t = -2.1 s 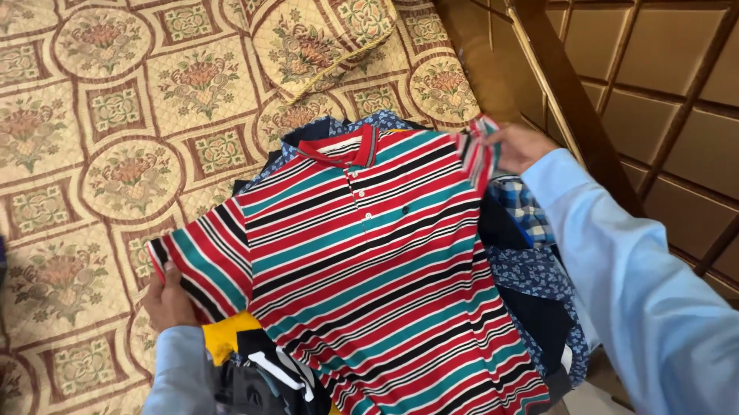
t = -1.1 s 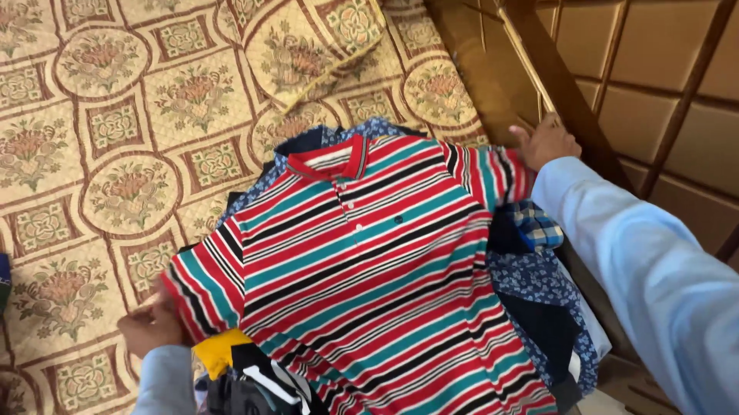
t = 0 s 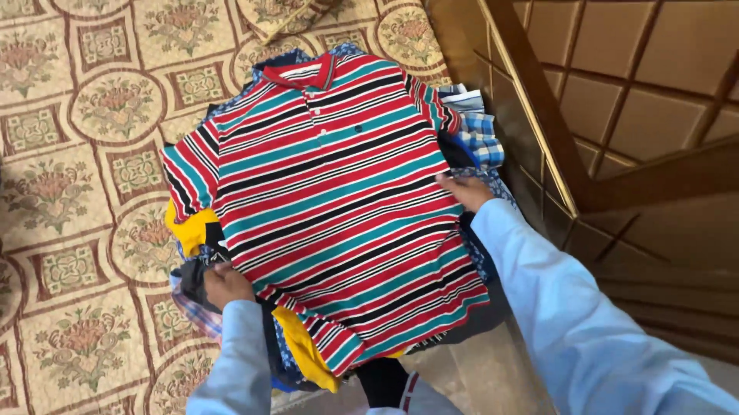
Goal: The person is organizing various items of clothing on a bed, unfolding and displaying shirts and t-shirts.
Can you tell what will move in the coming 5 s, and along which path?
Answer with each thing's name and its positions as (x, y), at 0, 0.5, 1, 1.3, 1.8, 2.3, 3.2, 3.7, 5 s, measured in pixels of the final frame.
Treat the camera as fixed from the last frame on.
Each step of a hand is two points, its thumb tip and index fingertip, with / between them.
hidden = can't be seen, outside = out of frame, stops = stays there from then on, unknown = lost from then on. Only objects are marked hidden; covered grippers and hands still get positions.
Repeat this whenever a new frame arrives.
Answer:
red, teal and black striped polo shirt: (341, 207) (330, 217) (318, 230) (319, 233) (314, 237) (320, 231) (323, 226) (297, 239) (297, 239)
left hand: (220, 265)/(227, 268) (240, 290)/(247, 300) (240, 341)/(249, 339) (243, 364)/(250, 359) (231, 367)/(229, 377) (243, 397)/(235, 404) (262, 350)/(257, 347) (127, 348)/(125, 343) outside
right hand: (439, 178)/(447, 187) (446, 207)/(447, 216) (446, 279)/(447, 275) (457, 277)/(460, 280) (472, 308)/(472, 310) (477, 314)/(489, 309) (414, 310)/(427, 302) (222, 283)/(230, 273) outside/(13, 278)

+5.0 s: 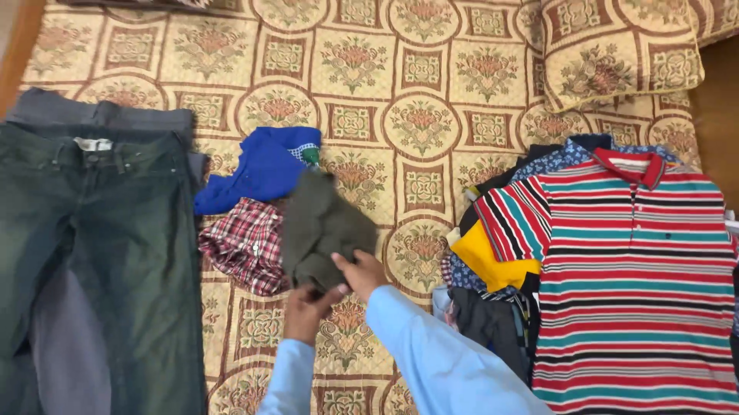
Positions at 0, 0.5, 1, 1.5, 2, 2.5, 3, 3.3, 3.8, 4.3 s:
olive green graphic t-shirt: (323, 231) (394, 314) (447, 363) (499, 372) (491, 342) (523, 353) (517, 304) (498, 291) (546, 272) (515, 285)
left hand: (342, 289)/(337, 288) (371, 339)/(337, 312) (436, 396)/(435, 373) outside/(494, 410) (483, 408)/(468, 383) (524, 377)/(491, 344) (493, 377)/(477, 336) (373, 320)/(395, 293) (315, 304)/(325, 271) (390, 296)/(379, 286)
right hand: (335, 258)/(350, 260) (417, 312)/(402, 308) (565, 372)/(537, 335) outside/(675, 340) outside outside outside outside outside outside

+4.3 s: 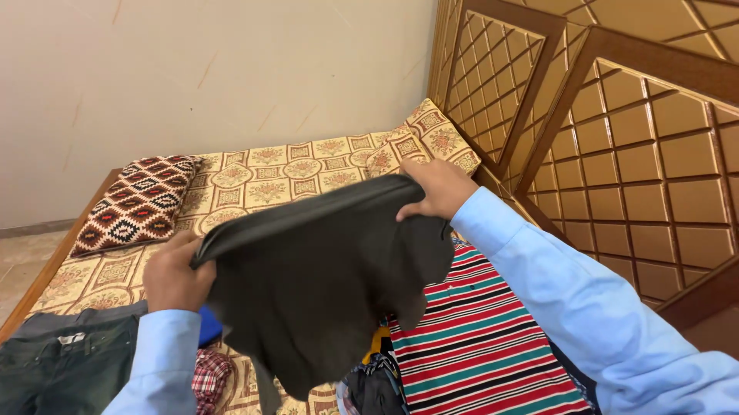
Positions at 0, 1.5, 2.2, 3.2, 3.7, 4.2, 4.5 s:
olive green graphic t-shirt: (323, 277) (339, 275) (346, 271) (350, 264) (346, 265) (353, 288) (356, 282)
left hand: (216, 250)/(211, 246) (278, 271)/(269, 248) (263, 258)/(267, 229) (262, 257)/(271, 230) (276, 261)/(288, 234) (290, 267)/(288, 252) (292, 271)/(297, 248)
right hand: (399, 213)/(411, 177) (386, 232)/(395, 195) (426, 215)/(404, 199) (418, 223)/(412, 198) (419, 213)/(405, 204) (435, 228)/(417, 215) (428, 223)/(408, 215)

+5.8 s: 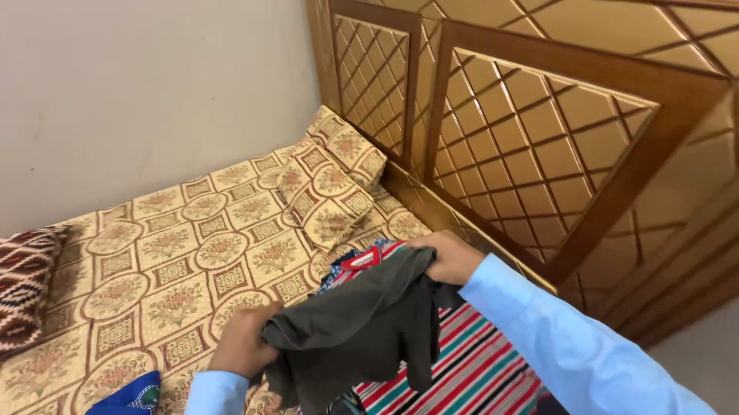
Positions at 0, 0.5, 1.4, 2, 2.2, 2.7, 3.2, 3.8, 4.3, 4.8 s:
olive green graphic t-shirt: (358, 329) (391, 279) (386, 297) (393, 306) (396, 307) (400, 315) (399, 316) (394, 325) (391, 327) (395, 320)
left hand: (277, 337)/(283, 307) (318, 277)/(317, 260) (358, 379)/(361, 358) outside/(373, 412) outside outside (417, 398)/(405, 381) (370, 363)/(359, 364) (311, 317)/(294, 327) (279, 314)/(282, 320)
right hand: (420, 267)/(410, 259) (436, 213)/(425, 207) (463, 294)/(442, 285) (500, 312)/(479, 317) (524, 333)/(504, 337) (554, 363)/(521, 363) (497, 347)/(476, 333) (453, 303)/(454, 300) (414, 248)/(422, 253) (424, 229)/(424, 232)

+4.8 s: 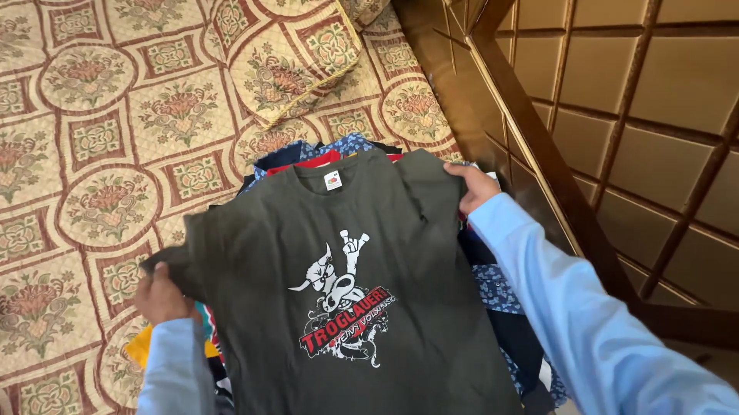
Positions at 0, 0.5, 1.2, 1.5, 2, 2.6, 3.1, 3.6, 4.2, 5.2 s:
olive green graphic t-shirt: (346, 317) (350, 309) (341, 329) (342, 326) (342, 326) (345, 330) (346, 321) (348, 307) (343, 308) (344, 300)
left hand: (162, 263)/(168, 269) (133, 275)/(159, 280) (92, 321)/(91, 307) (120, 312)/(107, 326) (240, 299)/(203, 278) (245, 386)/(236, 394) (283, 394)/(258, 399) (260, 394)/(264, 398) (256, 411)/(253, 406) outside
right hand: (447, 164)/(444, 164) (467, 146)/(457, 152) (505, 150)/(503, 142) (489, 166)/(507, 144) (433, 222)/(451, 194) (474, 301)/(485, 294) (495, 345)/(502, 341) (512, 396)/(512, 371) (545, 397)/(554, 388) outside

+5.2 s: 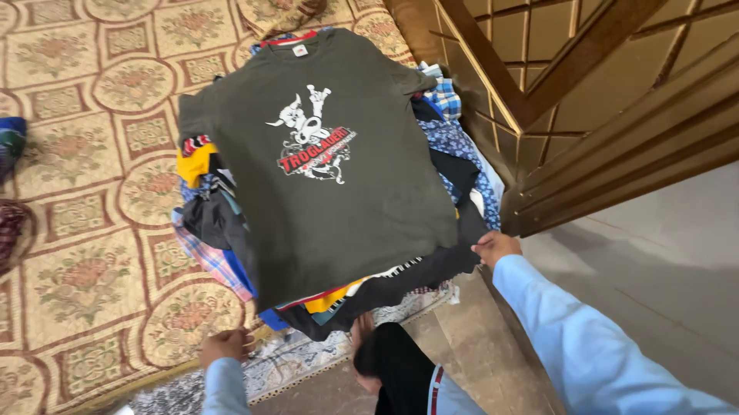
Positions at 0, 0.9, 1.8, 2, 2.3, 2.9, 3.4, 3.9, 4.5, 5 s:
olive green graphic t-shirt: (318, 159) (336, 135) (324, 138) (319, 136) (319, 147) (302, 143) stops
red and white plaid shirt: (10, 234) (10, 234) (10, 234) (10, 234) (10, 234) (10, 234) (10, 234) (51, 237) (76, 261) (114, 257)
left hand: (242, 330)/(246, 331) (279, 271)/(272, 264) (322, 215)/(310, 220) (311, 224)/(297, 234) (273, 287)/(269, 288) (213, 285)/(212, 292) (2, 269)/(5, 271) outside outside outside
right hand: (471, 250)/(477, 246) (340, 236)/(353, 229) (320, 223)/(324, 221) (302, 239)/(307, 236) (282, 271)/(290, 269) (249, 288)/(260, 245) (137, 266)/(153, 245) outside (74, 239)/(80, 233) (81, 203)/(87, 202)

